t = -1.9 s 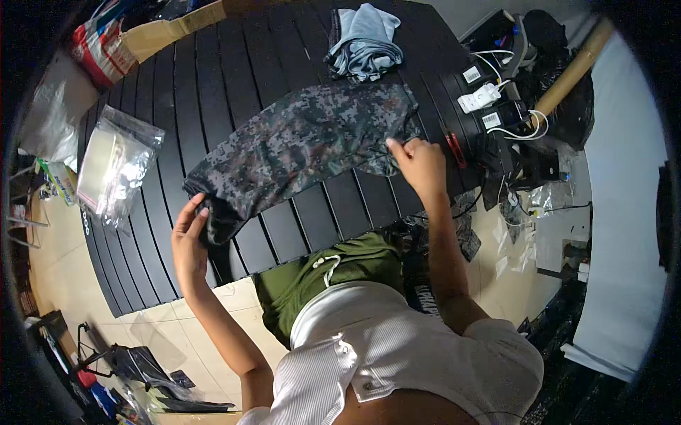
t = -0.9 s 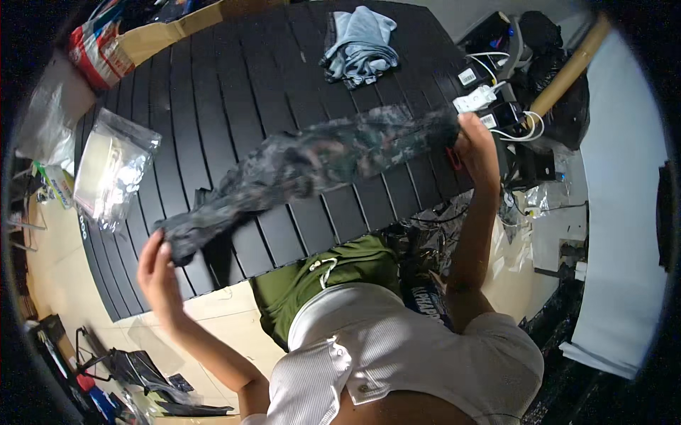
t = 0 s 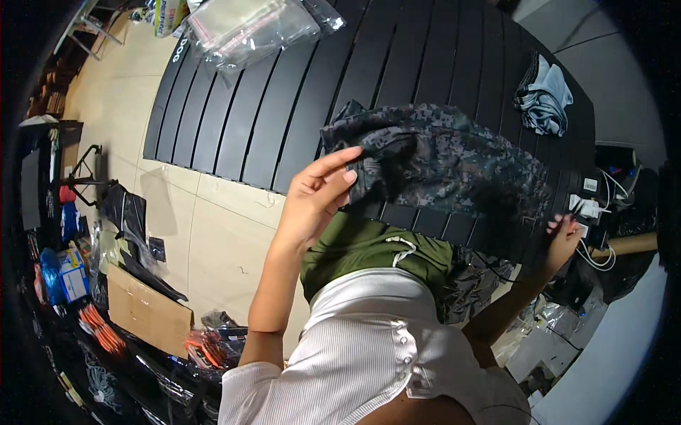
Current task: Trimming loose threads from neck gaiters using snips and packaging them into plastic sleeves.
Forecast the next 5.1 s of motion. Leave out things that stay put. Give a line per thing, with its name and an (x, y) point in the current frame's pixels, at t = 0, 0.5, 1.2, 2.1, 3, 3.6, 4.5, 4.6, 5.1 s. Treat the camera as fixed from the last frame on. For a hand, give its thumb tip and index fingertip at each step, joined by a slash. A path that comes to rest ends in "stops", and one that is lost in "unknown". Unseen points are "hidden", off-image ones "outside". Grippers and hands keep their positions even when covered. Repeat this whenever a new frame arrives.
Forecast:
red-handled thread snips: (572, 216) (414, 213) (418, 211) (414, 209) (416, 239) (420, 220) (409, 212) (410, 212) (429, 213)
left hand: (353, 176)/(350, 143) (377, 192)/(375, 147) (379, 193)/(385, 160) (376, 195)/(386, 164) (373, 201)/(387, 168) (375, 198)/(386, 164) (377, 216)/(385, 161) (376, 217)/(384, 163) (377, 212)/(383, 156)
right hand: (567, 214)/(566, 219) (405, 223)/(422, 202) (411, 220)/(425, 205) (406, 219)/(423, 203) (408, 252)/(425, 226) (412, 230)/(428, 212) (405, 223)/(423, 201) (406, 221)/(424, 200) (417, 226)/(435, 202)

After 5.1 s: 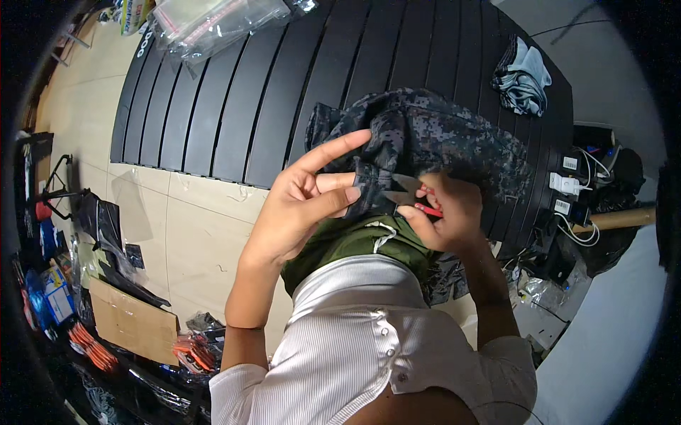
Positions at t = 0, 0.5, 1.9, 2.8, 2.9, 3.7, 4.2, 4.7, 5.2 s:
red-handled thread snips: (413, 197) (394, 198) (402, 206) (423, 195) (423, 197) (408, 207) (402, 206) (400, 226) (405, 206)
right hand: (399, 210)/(416, 184) (387, 212)/(404, 189) (392, 220)/(410, 197) (405, 209)/(423, 185) (405, 210)/(423, 185) (399, 221)/(417, 197) (395, 223)/(415, 197) (394, 237)/(410, 210) (395, 224)/(415, 195)

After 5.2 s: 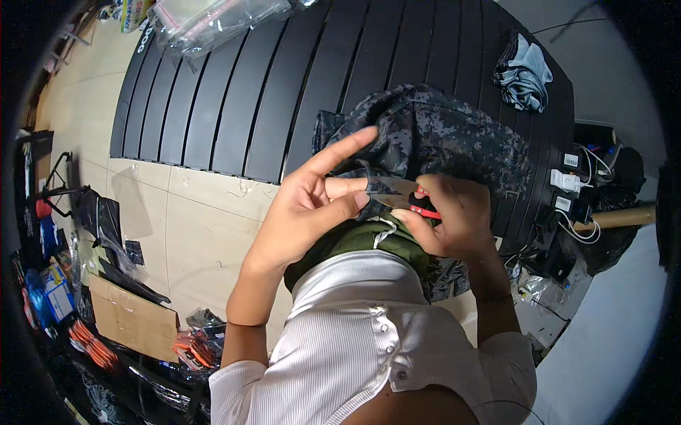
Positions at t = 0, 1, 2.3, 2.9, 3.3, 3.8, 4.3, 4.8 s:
camouflage neck gaiter: (424, 135) (427, 136) (423, 127) (417, 144) (440, 145) (430, 124) (403, 106) (390, 107)
red-handled thread snips: (405, 199) (413, 202) (375, 173) (496, 175) (533, 178) (527, 159) (506, 165) (500, 154)
left hand: (361, 202)/(365, 135) (363, 192)/(355, 129) (283, 138)/(315, 133) (291, 171)/(296, 150) (263, 143)/(267, 122) (299, 93)/(308, 78) (460, 168)/(457, 155) (443, 162)/(444, 159)
right hand: (395, 217)/(416, 188) (401, 217)/(419, 194) (359, 181)/(370, 163) (431, 184)/(438, 182) (521, 167)/(528, 178) (492, 159)/(513, 169) (474, 193)/(494, 186) (464, 181)/(490, 173)

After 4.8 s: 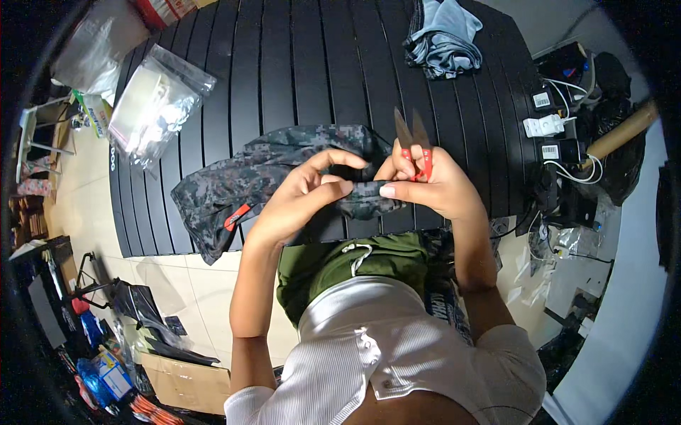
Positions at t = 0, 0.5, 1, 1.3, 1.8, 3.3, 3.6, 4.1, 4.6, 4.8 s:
camouflage neck gaiter: (279, 165) (296, 161) (291, 166) (292, 166) (291, 168) (286, 176) stops
red-handled thread snips: (415, 149) (473, 169) (394, 203) (399, 202) (390, 205) (421, 167) (432, 170) (403, 216) (399, 204) (401, 204)
left hand: (351, 188)/(356, 183) (346, 187)/(352, 194) (342, 192)/(355, 185) (341, 195)/(353, 187) (348, 205)/(357, 194) (366, 217)/(371, 221) (364, 217)/(369, 221) (364, 213)/(364, 225) (367, 213)/(379, 196) (369, 215)/(379, 197)
right hand: (384, 196)/(411, 175) (443, 182)/(448, 180) (382, 215)/(402, 205) (386, 215)/(407, 206) (377, 217)/(396, 209) (388, 204)/(413, 187) (407, 184)/(419, 175) (386, 227)/(412, 214) (382, 213)/(408, 218) (383, 212)/(408, 217)

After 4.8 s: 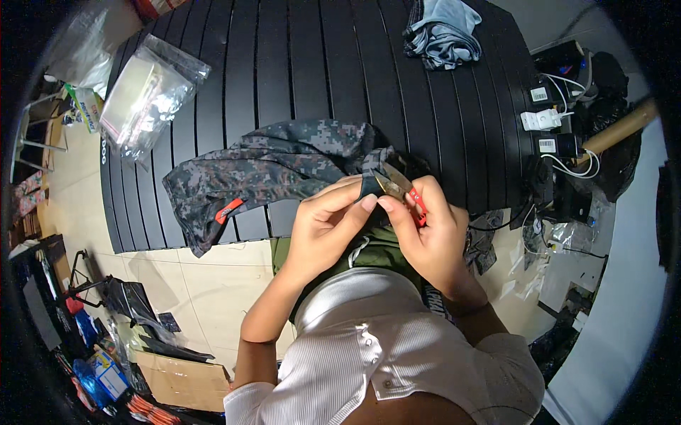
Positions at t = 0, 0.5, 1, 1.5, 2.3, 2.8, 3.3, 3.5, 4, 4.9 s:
camouflage neck gaiter: (287, 161) (290, 159) (289, 161) (299, 161) (244, 179) (288, 181) (312, 175) (328, 167) (318, 168) (288, 120)
red-handled thread snips: (402, 191) (399, 193) (456, 170) (498, 138) (498, 168) stops
left hand: (370, 203)/(380, 184) (366, 204)/(380, 184) (360, 188)/(370, 183) (370, 201)/(364, 197) (320, 172)/(309, 143) (177, 264)/(173, 262) (166, 168)/(172, 169) (193, 149)/(194, 162) (153, 149)/(166, 151) (104, 173)/(116, 162)
right hand: (384, 200)/(410, 205) (379, 205)/(410, 202) (435, 176)/(447, 180) (483, 142)/(492, 150) (427, 159)/(433, 155) (451, 204)/(456, 185) (461, 104)/(453, 105) (449, 111)/(445, 112) (478, 110)/(469, 111) (526, 82)/(518, 74)

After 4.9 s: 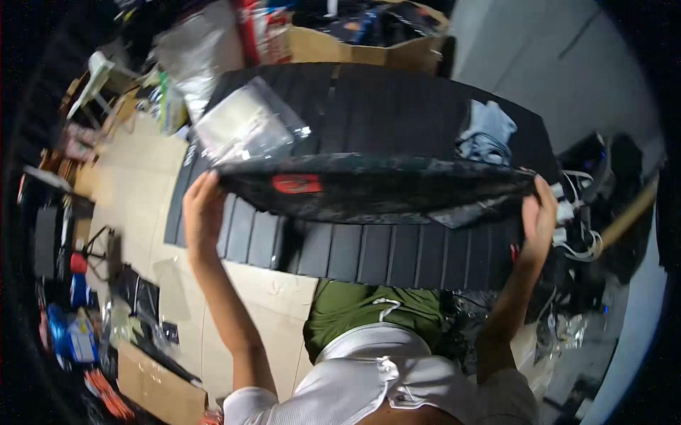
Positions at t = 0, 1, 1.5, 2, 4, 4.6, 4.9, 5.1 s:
camouflage neck gaiter: (372, 191) (420, 160) (383, 219) (392, 217) (401, 210) (417, 205) (408, 205) (411, 204)
left hand: (209, 173)/(220, 170) (160, 152)/(161, 146) (267, 162)/(263, 161) (263, 239)/(256, 233) (242, 184)/(245, 173) (240, 190)/(247, 171) (248, 189)/(255, 176) (249, 184)/(256, 179)
right hand: (538, 180)/(532, 174) (578, 183)/(581, 171) (496, 185)/(497, 182) (489, 256)/(494, 262) (533, 197)/(532, 190) (530, 205)/(528, 191) (515, 208)/(514, 198) (516, 211)/(513, 204)

